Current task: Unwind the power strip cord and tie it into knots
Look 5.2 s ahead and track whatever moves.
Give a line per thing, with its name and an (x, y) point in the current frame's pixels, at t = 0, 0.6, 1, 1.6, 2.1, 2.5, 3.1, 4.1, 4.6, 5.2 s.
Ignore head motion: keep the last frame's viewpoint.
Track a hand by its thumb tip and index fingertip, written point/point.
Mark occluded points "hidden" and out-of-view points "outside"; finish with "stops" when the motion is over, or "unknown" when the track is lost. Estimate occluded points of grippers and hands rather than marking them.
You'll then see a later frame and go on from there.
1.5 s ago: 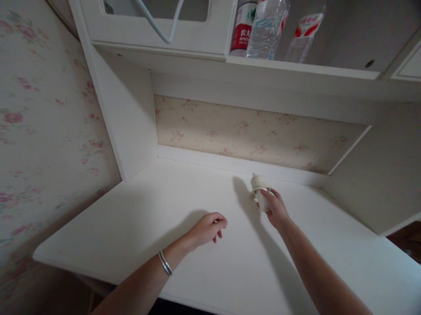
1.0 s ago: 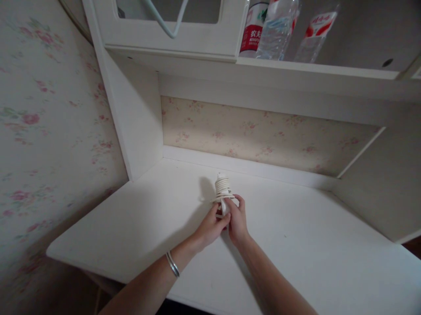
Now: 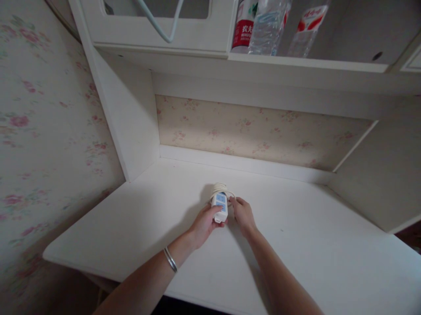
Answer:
white power strip with blue sockets and cord: (220, 200) (223, 204) (223, 203) (219, 194) (218, 197) (217, 193) (232, 209) (224, 197) (216, 191) (228, 208)
left hand: (222, 207)/(226, 205) (226, 212)/(228, 214) (223, 208)/(226, 212) (209, 203)/(217, 202) (210, 201)/(217, 202) (208, 200)/(216, 200) (214, 210)/(224, 215) (209, 203)/(218, 204) (206, 199)/(213, 199) (209, 208)/(220, 214)
right hand: (233, 197)/(229, 201) (231, 200)/(228, 197) (234, 195)/(232, 196) (247, 191)/(247, 196) (270, 193)/(269, 194) (250, 191)/(244, 195) (252, 190)/(251, 190) (243, 192)/(241, 192) (243, 193)/(241, 194) (246, 192)/(241, 192)

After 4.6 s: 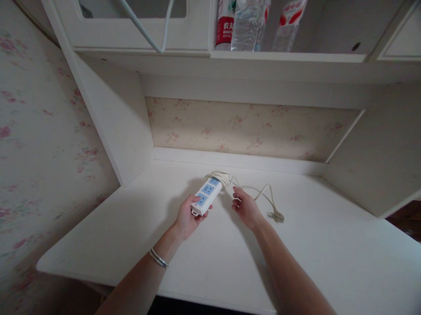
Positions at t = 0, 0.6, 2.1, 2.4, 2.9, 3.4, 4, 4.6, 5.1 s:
white power strip with blue sockets and cord: (210, 189) (222, 205) (207, 188) (209, 189) (216, 201) (205, 188) (218, 214) (212, 228) (212, 228)
left hand: (200, 198)/(208, 197) (203, 207)/(215, 212) (194, 195)/(203, 196) (195, 196)/(204, 197) (198, 203)/(209, 206) (194, 194)/(201, 194) (197, 213)/(208, 219) (197, 222)/(203, 230) (197, 221)/(202, 230)
right hand: (237, 189)/(235, 191) (240, 188)/(235, 188) (244, 185)/(236, 187) (229, 195)/(224, 196) (244, 186)/(243, 183) (246, 184)/(233, 187) (241, 186)/(234, 187) (224, 202)/(218, 196) (227, 201)/(220, 192)

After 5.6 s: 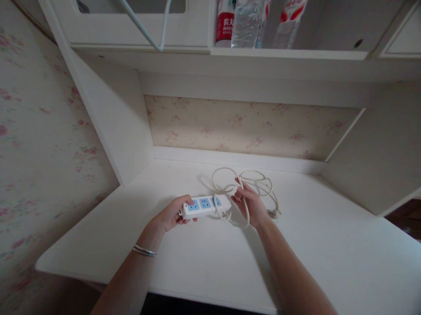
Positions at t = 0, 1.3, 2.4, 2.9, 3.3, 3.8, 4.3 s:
white power strip with blue sockets and cord: (207, 206) (173, 193) (151, 183) (143, 181) (143, 182) stops
left hand: (193, 203)/(198, 209) (157, 196)/(161, 200) unknown
right hand: (238, 190)/(237, 180) (274, 179)/(271, 182) (273, 196)/(273, 192) (347, 208)/(346, 211) (303, 199)/(303, 194) (207, 215)/(206, 217) (208, 216)/(206, 222)

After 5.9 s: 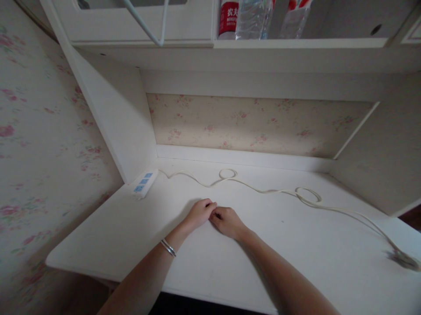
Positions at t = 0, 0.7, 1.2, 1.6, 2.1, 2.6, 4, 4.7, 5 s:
left hand: (216, 204)/(212, 212) (218, 205)/(214, 213) (219, 205)/(215, 214) (229, 212)/(225, 198) (212, 195)/(214, 192) (210, 193)/(209, 194) (222, 208)/(226, 202) (210, 190)/(200, 175) (207, 190)/(204, 178)
right hand: (213, 215)/(210, 220) (270, 191)/(267, 193) unknown

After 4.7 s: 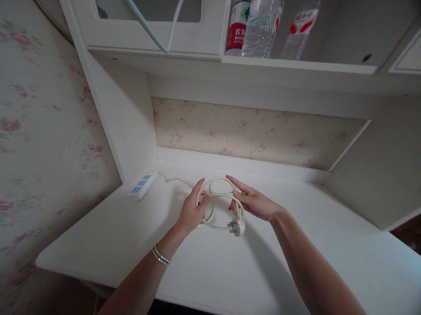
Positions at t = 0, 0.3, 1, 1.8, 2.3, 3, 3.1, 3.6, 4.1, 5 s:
left hand: (209, 196)/(200, 180) (206, 195)/(203, 183) (205, 195)/(205, 190) (211, 198)/(203, 206) (220, 172)/(221, 171) (240, 196)/(239, 189) (237, 193)/(235, 182) (225, 189)/(226, 184) (234, 198)/(235, 198) (213, 185)/(209, 192)
right hand: (234, 192)/(228, 177) (239, 206)/(228, 196) (243, 194)/(237, 194) (353, 188)/(345, 191) (310, 178)/(302, 180) (245, 179)/(242, 189) (246, 185)/(242, 192) (242, 206)/(244, 192) (243, 203)/(244, 216) (311, 256)/(297, 252)

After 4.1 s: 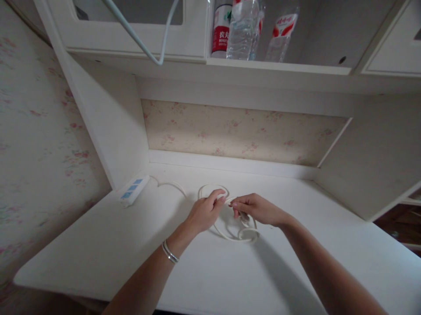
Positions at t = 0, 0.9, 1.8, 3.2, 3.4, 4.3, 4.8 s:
left hand: (224, 198)/(226, 198) (205, 186)/(201, 194) (213, 194)/(214, 197) (223, 200)/(223, 189) (221, 198)/(221, 188) (219, 210)/(216, 212) (202, 193)/(197, 198)
right hand: (233, 204)/(235, 216) (297, 251)/(285, 248) (417, 145)/(403, 155) (229, 207)/(226, 202) (229, 207)/(232, 193) (246, 209)/(246, 216) (300, 214)/(302, 221)

